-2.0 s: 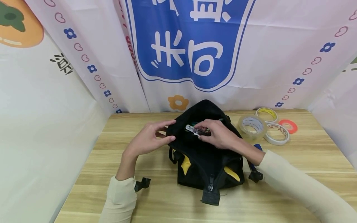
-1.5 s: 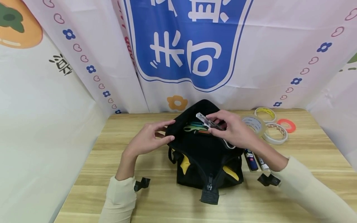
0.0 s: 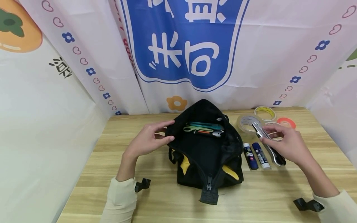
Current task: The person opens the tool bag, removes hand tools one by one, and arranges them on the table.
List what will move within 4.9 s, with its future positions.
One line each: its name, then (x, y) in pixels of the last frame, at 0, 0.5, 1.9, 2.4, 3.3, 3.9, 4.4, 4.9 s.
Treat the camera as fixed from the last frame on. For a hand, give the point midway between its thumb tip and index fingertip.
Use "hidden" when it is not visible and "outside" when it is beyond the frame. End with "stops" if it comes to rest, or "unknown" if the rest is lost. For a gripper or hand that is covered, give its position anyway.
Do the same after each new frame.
silver and black utility knife: (268, 143) (277, 153) (272, 164) stops
right hand: (256, 134) (265, 143) (255, 138) (237, 127) (212, 119) (194, 124) (192, 127) (194, 132)

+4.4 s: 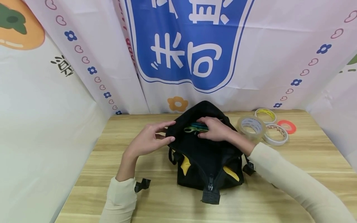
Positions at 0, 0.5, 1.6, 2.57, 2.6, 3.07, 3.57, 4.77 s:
light green scissors: (198, 129) (198, 130) (201, 138) (211, 133) (212, 133) (243, 127) (286, 129) hidden
right hand: (193, 128) (195, 132) (196, 138) (207, 136) (208, 135) (237, 130) (279, 131) unknown

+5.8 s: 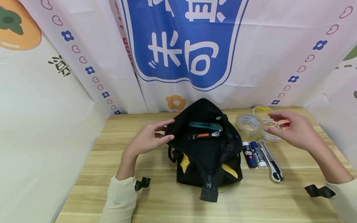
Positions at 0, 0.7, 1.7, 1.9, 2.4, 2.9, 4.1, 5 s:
black and orange utility knife: (204, 135) (204, 135) (204, 135) (200, 138) (199, 136) (197, 133) (264, 135) (289, 158)
right hand: (261, 122) (219, 121) (191, 132) (191, 134) (192, 137) (186, 131) (247, 125) (272, 145)

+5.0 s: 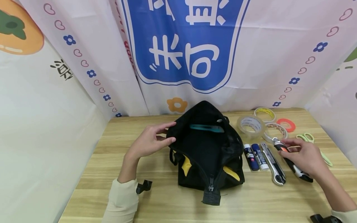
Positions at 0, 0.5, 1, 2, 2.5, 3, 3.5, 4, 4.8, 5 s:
black and orange utility knife: (292, 160) (289, 164) (287, 167) (275, 156) stops
teal utility knife: (207, 128) (207, 128) (207, 128) (207, 128) (207, 128) (207, 128) (197, 128) (195, 128) (193, 131) (192, 136)
right hand: (273, 147) (272, 152) (271, 150) (235, 127) (211, 123) (191, 129) (188, 130) (188, 130) (188, 133) (188, 135)

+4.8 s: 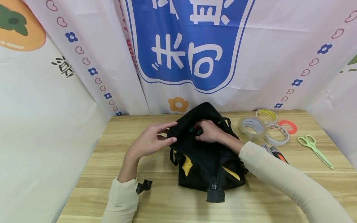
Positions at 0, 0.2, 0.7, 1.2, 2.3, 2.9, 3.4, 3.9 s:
teal utility knife: (195, 131) (193, 136) (194, 137) (196, 138) (227, 132) (265, 136) (290, 148) hidden
right hand: (190, 133) (190, 135) (191, 134) (191, 137) (211, 124) (249, 125) (273, 136) unknown

